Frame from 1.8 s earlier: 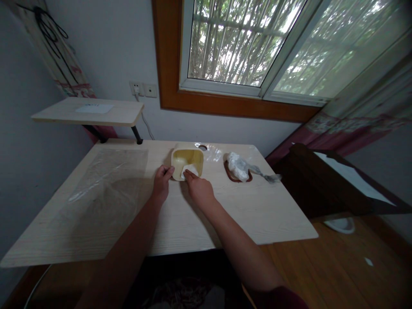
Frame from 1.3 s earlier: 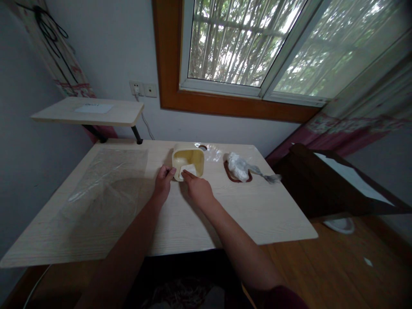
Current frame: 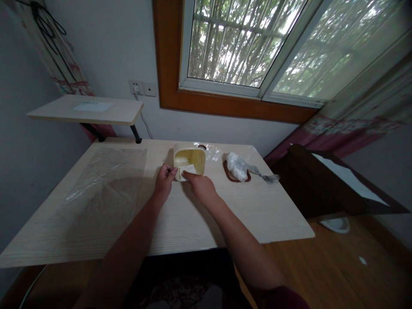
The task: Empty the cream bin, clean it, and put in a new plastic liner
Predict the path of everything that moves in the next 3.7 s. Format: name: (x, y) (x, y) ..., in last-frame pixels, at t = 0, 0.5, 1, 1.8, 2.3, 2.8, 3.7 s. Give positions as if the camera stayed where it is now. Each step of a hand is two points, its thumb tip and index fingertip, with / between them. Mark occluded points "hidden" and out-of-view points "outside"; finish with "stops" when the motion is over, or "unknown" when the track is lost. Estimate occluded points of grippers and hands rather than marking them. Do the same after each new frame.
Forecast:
left hand: (176, 169)/(172, 173) (177, 168)/(171, 172) (184, 172)/(180, 170) (169, 163)/(166, 162) (174, 152)/(170, 156) (176, 158)/(175, 162) (183, 162)/(179, 165)
right hand: (191, 182)/(183, 174) (188, 182)/(192, 178) (186, 179)/(189, 181) (178, 188)/(180, 175) (189, 183)/(188, 170) (195, 175)/(189, 167) (187, 172)/(187, 173)

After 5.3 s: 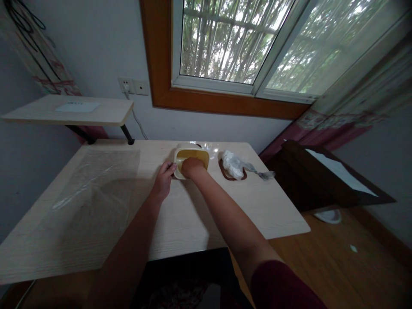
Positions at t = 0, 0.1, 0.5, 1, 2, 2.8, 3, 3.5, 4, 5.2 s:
white folded wipe: hidden (180, 166) (180, 165) (180, 164) (181, 160) (193, 169) (188, 167) (179, 159) (180, 160) (189, 163)

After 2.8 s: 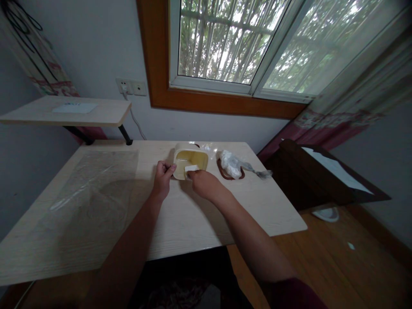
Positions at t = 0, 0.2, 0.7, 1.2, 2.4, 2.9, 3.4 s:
white folded wipe: (191, 169) (186, 166) (177, 159) (178, 160) (187, 163) (177, 161) (177, 161)
right hand: (194, 180)/(190, 178) (187, 176)/(187, 176) (176, 167)/(179, 167) (176, 171)/(176, 170) (186, 173)/(188, 172) (179, 168)/(181, 169) (178, 169)/(181, 169)

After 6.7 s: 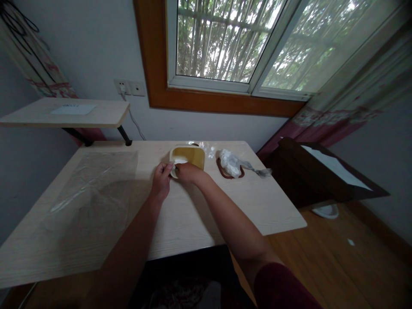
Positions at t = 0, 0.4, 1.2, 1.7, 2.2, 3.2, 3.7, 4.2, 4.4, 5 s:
cream plastic bin: (187, 160) (188, 160) (188, 160) (187, 161) (188, 160) (188, 163) (189, 159) (183, 152) (184, 154) (189, 158)
white folded wipe: (180, 160) (180, 160) (177, 159) (181, 158) (180, 160) (192, 171) (190, 167) (180, 163) (179, 164) (191, 162)
right hand: (175, 173)/(176, 172) (172, 169)/(175, 169) (176, 161)/(180, 153) (175, 168)/(175, 158) (177, 171)/(177, 171) (196, 186)/(190, 183) (192, 180)/(188, 175) (180, 176)/(176, 167) (178, 179)/(174, 169) (191, 178)/(189, 169)

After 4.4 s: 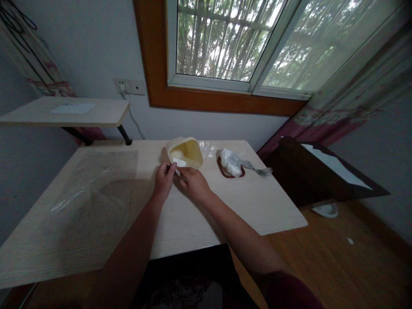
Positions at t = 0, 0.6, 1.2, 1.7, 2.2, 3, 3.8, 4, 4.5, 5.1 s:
cream plastic bin: (185, 153) (189, 157) (191, 158) (190, 158) (189, 157) (189, 157) (193, 157) stops
white folded wipe: (180, 163) (191, 162) (190, 163) (191, 163) (190, 161) (185, 161) (185, 163) (184, 162) (182, 163) hidden
left hand: (175, 164)/(173, 170) (179, 165)/(176, 170) (180, 166)/(177, 170) (178, 165)/(174, 168) (178, 167)/(171, 167) (178, 167)/(173, 168) (180, 169)/(175, 169) (181, 170)/(176, 171) (183, 169)/(177, 171) (185, 171)/(180, 173)
right hand: (179, 178)/(175, 168) (192, 178)/(190, 169) (189, 183)/(185, 171) (191, 177)/(187, 170) (190, 175)/(185, 168) (187, 178)/(182, 170) (182, 172)/(183, 173) (181, 172)/(183, 173) (184, 170)/(186, 167) (187, 167)/(188, 165)

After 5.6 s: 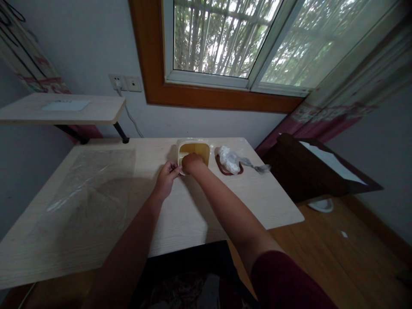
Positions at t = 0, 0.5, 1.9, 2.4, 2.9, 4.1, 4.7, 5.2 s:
white folded wipe: hidden (180, 155) (184, 167) (182, 161) (181, 156) (185, 158) (183, 158) hidden
right hand: (184, 165)/(186, 164) (177, 167)/(180, 166) (187, 181)/(182, 174) unknown

